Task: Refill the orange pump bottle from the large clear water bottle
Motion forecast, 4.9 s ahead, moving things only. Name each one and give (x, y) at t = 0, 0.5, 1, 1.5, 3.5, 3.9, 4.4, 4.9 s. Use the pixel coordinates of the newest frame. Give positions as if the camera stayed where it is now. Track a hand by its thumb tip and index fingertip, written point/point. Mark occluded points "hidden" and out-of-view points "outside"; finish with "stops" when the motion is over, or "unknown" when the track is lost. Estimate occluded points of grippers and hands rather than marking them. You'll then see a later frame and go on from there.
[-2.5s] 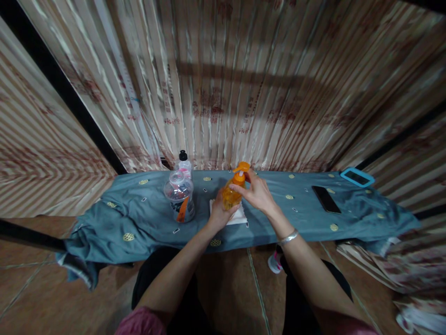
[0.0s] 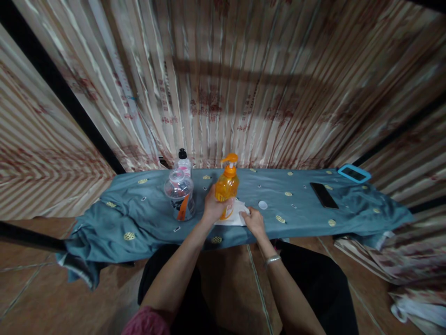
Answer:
orange pump bottle: (227, 184) (230, 187) (227, 183) (235, 167) (213, 186) (213, 184) (229, 182) (250, 169)
white folded tissue: (233, 214) (249, 179) (238, 177) (233, 180) (232, 211) (237, 210) (232, 214) (232, 214)
left hand: (231, 199)/(225, 189) (235, 202)/(227, 188) (235, 201)/(225, 186) (220, 189)/(225, 186) (221, 201)/(209, 186) (222, 199)/(210, 185) (233, 200)/(224, 186) (250, 193)/(235, 172)
right hand: (238, 209)/(242, 205) (244, 176)/(244, 171) (221, 173)/(225, 166) (218, 194)/(224, 177) (235, 208)/(241, 200) (215, 215)/(218, 208) (225, 203)/(232, 191) (237, 190)/(242, 185)

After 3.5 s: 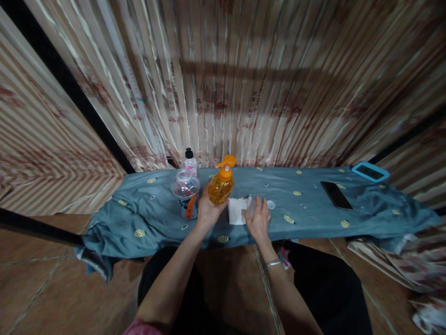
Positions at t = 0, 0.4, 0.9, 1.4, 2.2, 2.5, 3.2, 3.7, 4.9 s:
orange pump bottle: (221, 185) (221, 183) (236, 182) (255, 172) (262, 160) (262, 162) stops
left hand: (227, 200)/(216, 185) (229, 198)/(217, 184) (240, 199)/(231, 184) (257, 192)/(241, 171) (250, 210)/(242, 187) (243, 215)/(236, 191) (226, 220)/(225, 204) (205, 210)/(205, 210) (188, 202)/(161, 186)
right hand: (242, 207)/(247, 199) (222, 214)/(225, 206) (232, 202)/(239, 190) (244, 189)/(249, 184) (257, 170)/(263, 167) (258, 172)/(264, 170) unknown

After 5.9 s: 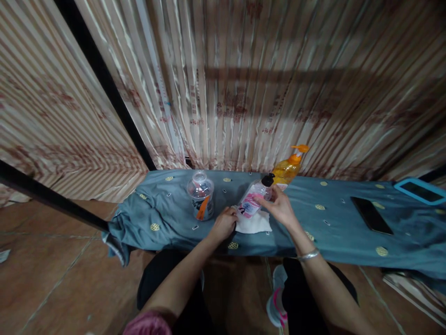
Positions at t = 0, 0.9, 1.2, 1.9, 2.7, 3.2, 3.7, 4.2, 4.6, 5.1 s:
small clear bottle with pink label: (244, 189) (243, 201) stops
black bottle cap: (258, 169) (250, 186) stops
left hand: (232, 221)/(239, 224) (249, 211)/(240, 191) (248, 211)/(238, 195) stops

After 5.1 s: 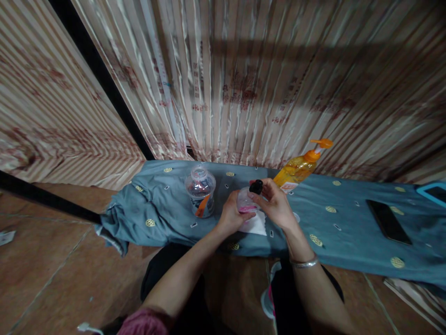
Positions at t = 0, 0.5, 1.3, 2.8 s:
black bottle cap: (256, 187) (256, 187) (256, 187) (279, 180)
right hand: (251, 191)/(249, 183) (250, 192)/(250, 182) (251, 193)/(251, 182) (273, 188)/(271, 179)

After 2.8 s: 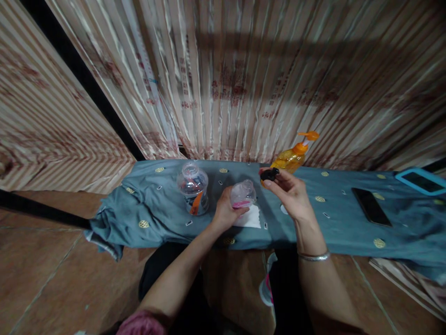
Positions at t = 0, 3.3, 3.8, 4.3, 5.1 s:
small clear bottle with pink label: (242, 195) (242, 207) stops
black bottle cap: (269, 174) (273, 220) (273, 220) hidden hidden
large clear water bottle: (194, 189) (194, 186) (199, 204) (262, 249) (301, 255)
left hand: (247, 209)/(237, 189) (205, 196)/(187, 182) (213, 222)/(194, 196) (293, 311)/(270, 260) (254, 195)/(244, 167)

